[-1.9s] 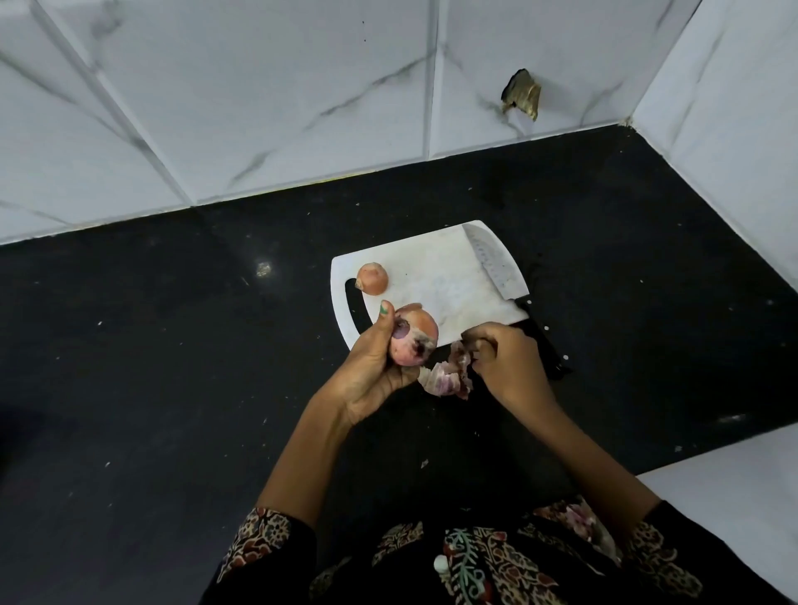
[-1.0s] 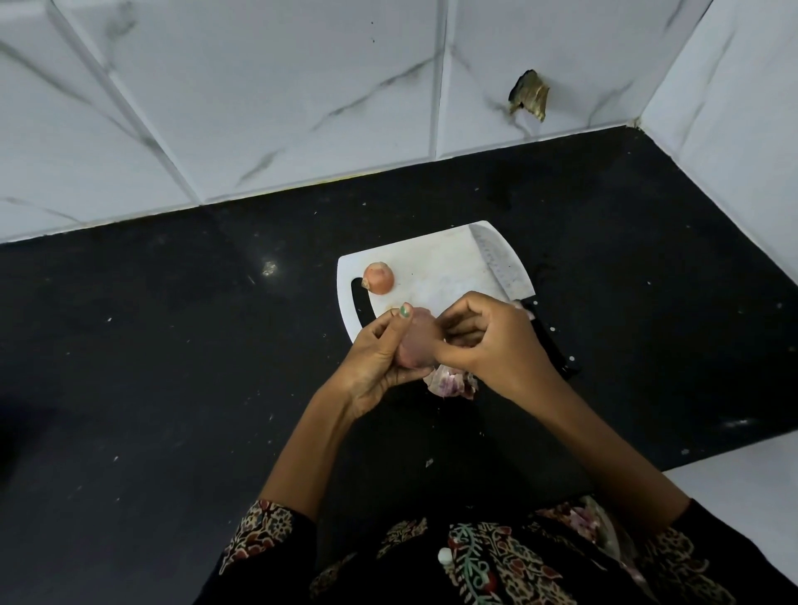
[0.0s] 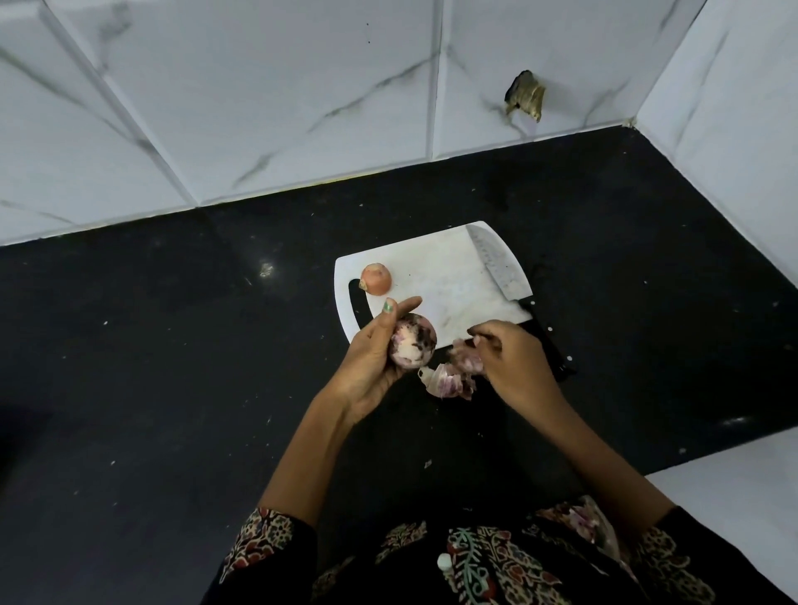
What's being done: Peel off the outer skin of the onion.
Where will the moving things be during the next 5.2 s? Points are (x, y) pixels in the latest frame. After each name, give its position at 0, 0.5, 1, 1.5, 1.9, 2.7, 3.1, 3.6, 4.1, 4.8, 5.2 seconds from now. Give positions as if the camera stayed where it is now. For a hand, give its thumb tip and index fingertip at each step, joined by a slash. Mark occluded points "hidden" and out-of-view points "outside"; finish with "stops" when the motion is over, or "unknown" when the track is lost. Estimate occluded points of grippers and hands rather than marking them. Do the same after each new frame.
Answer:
left hand: (394, 299)/(426, 304) (425, 314)/(430, 303) (382, 296)/(426, 307) (395, 291)/(424, 312) (409, 291)/(432, 308) stops
right hand: (478, 341)/(467, 335) (431, 344)/(430, 326) (455, 339)/(450, 333) (435, 327)/(433, 314) (421, 333)/(425, 308) (426, 330)/(431, 321) (468, 323)/(467, 323) (423, 339)/(429, 319) (422, 338)/(432, 317) (439, 336)/(436, 323) (438, 323)/(443, 323)

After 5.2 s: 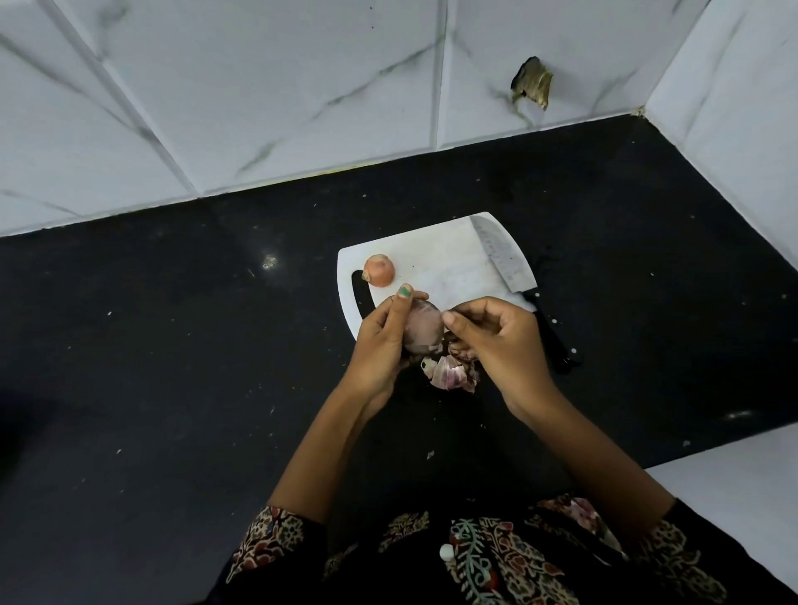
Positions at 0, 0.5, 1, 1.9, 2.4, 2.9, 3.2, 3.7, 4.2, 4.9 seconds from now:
right hand: (441, 314)/(446, 315) (422, 326)/(429, 309) (446, 327)/(435, 310) (448, 327)/(443, 313) (448, 322)/(437, 315) (440, 320)/(440, 320) (459, 327)/(482, 353) (434, 321)/(438, 308) (452, 320)/(442, 307) (444, 314)/(453, 318)

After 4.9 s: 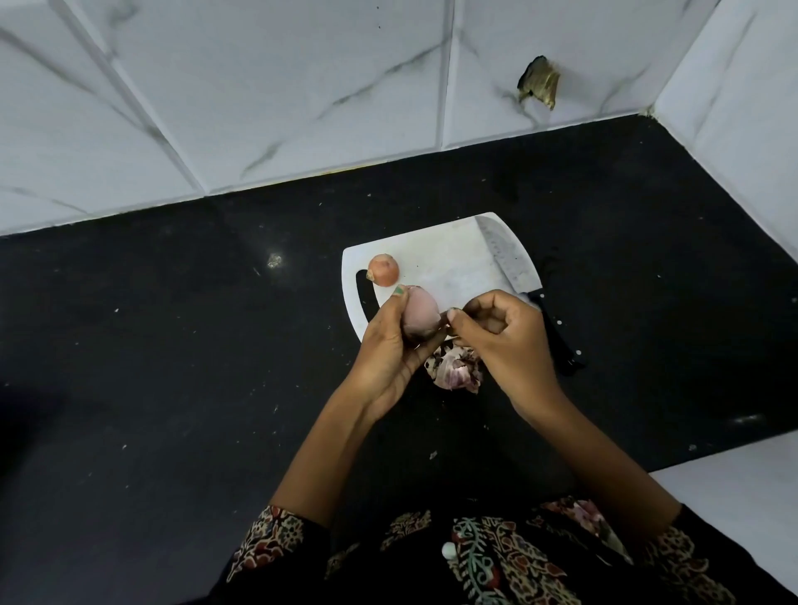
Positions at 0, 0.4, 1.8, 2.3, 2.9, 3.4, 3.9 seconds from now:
left hand: (406, 287)/(432, 299) (402, 290)/(430, 301) (425, 288)/(437, 297) (403, 289)/(429, 293) (406, 296)/(434, 308) stops
right hand: (448, 314)/(457, 318) (450, 317)/(457, 308) (427, 323)/(437, 321) (449, 315)/(457, 319) (454, 313)/(457, 314) (427, 324)/(436, 302) (429, 328)/(438, 302)

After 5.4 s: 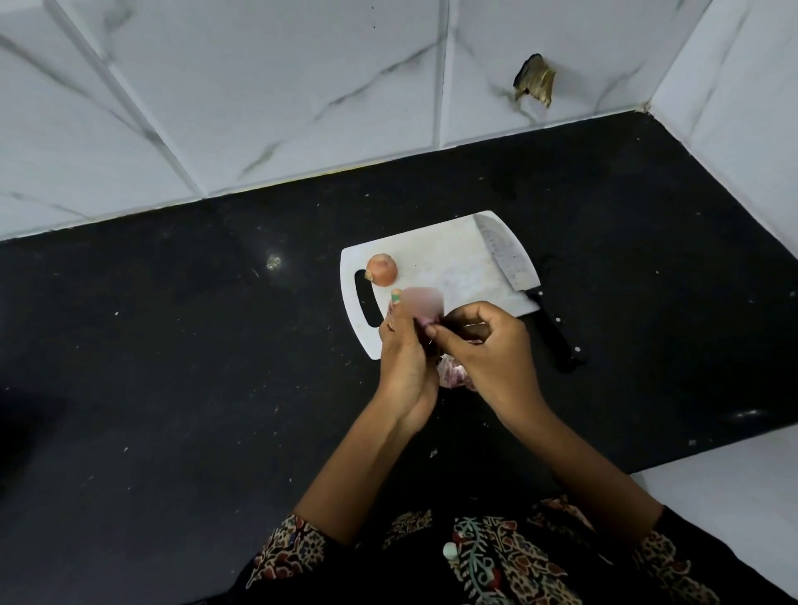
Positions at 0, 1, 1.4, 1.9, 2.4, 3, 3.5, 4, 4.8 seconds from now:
large red onion: (421, 314) (428, 321) (432, 325) (428, 326) (433, 328) (427, 328) (422, 329) (426, 331) (427, 334)
left hand: (400, 286)/(420, 302) (408, 296)/(426, 304) (414, 296)/(433, 310) (410, 295)/(431, 306) (419, 296)/(435, 310) (407, 299)/(450, 314) (407, 301)/(444, 314) (396, 293)/(441, 305) (385, 295)/(434, 303)
right hand: (428, 326)/(439, 323) (425, 322)/(434, 299) (457, 318)/(446, 309) (452, 316)/(455, 315) (438, 337)/(444, 316) (494, 321)/(483, 337) (462, 314)/(464, 308) (446, 315)/(452, 304) (434, 343)/(432, 312)

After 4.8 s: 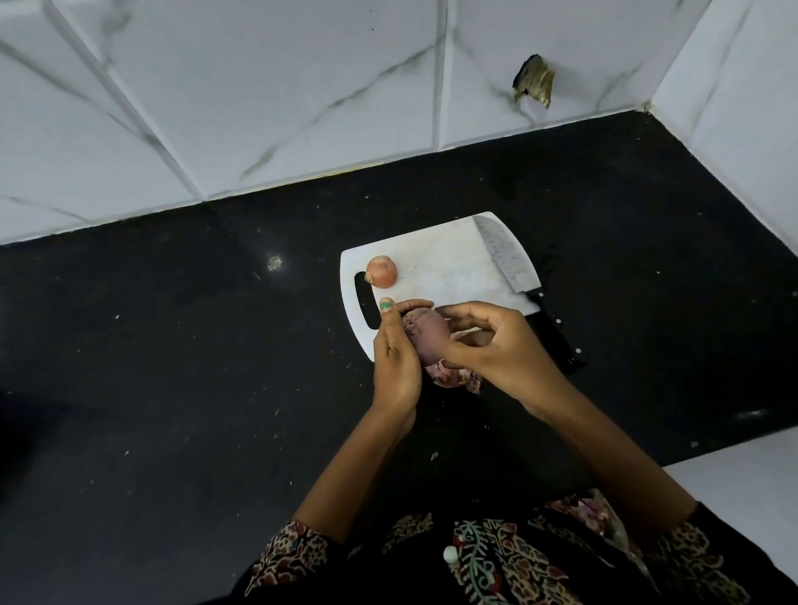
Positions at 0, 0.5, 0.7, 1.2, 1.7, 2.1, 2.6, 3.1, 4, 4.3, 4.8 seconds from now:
left hand: (384, 298)/(433, 305) (378, 302)/(426, 307) (382, 302)/(428, 310) (372, 306)/(420, 310) (373, 306)/(414, 310) (390, 302)/(428, 312) (403, 304)/(436, 316) (404, 305)/(436, 316) (393, 304)/(428, 310) stops
right hand: (434, 345)/(431, 314) (441, 345)/(435, 319) (421, 353)/(432, 319) (424, 353)/(429, 323) (439, 333)/(440, 331) (478, 329)/(478, 325) (437, 339)/(438, 321) (442, 348)/(434, 324) (459, 335)/(447, 325) (433, 338)/(436, 331) (434, 337)/(441, 328)

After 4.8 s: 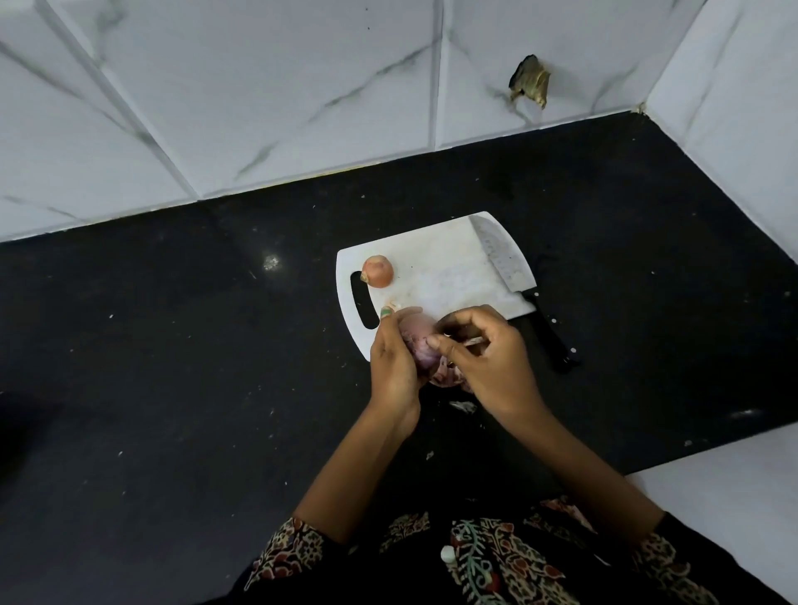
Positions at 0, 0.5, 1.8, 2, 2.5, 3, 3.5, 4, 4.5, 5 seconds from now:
left hand: (392, 305)/(428, 311) (388, 306)/(426, 317) (386, 296)/(426, 302) (384, 298)/(427, 302) (379, 299)/(420, 303) (364, 300)/(411, 300) (378, 298)/(428, 311) (390, 294)/(427, 317) (382, 292)/(425, 316) (382, 289)/(428, 317)
right hand: (430, 337)/(437, 328) (477, 331)/(478, 329) (424, 354)/(431, 330) (434, 347)/(434, 332) (432, 356)/(434, 331) (431, 343)/(434, 329) (455, 325)/(455, 324) (423, 341)/(431, 325) (438, 333)/(436, 329) (441, 346)/(440, 338)

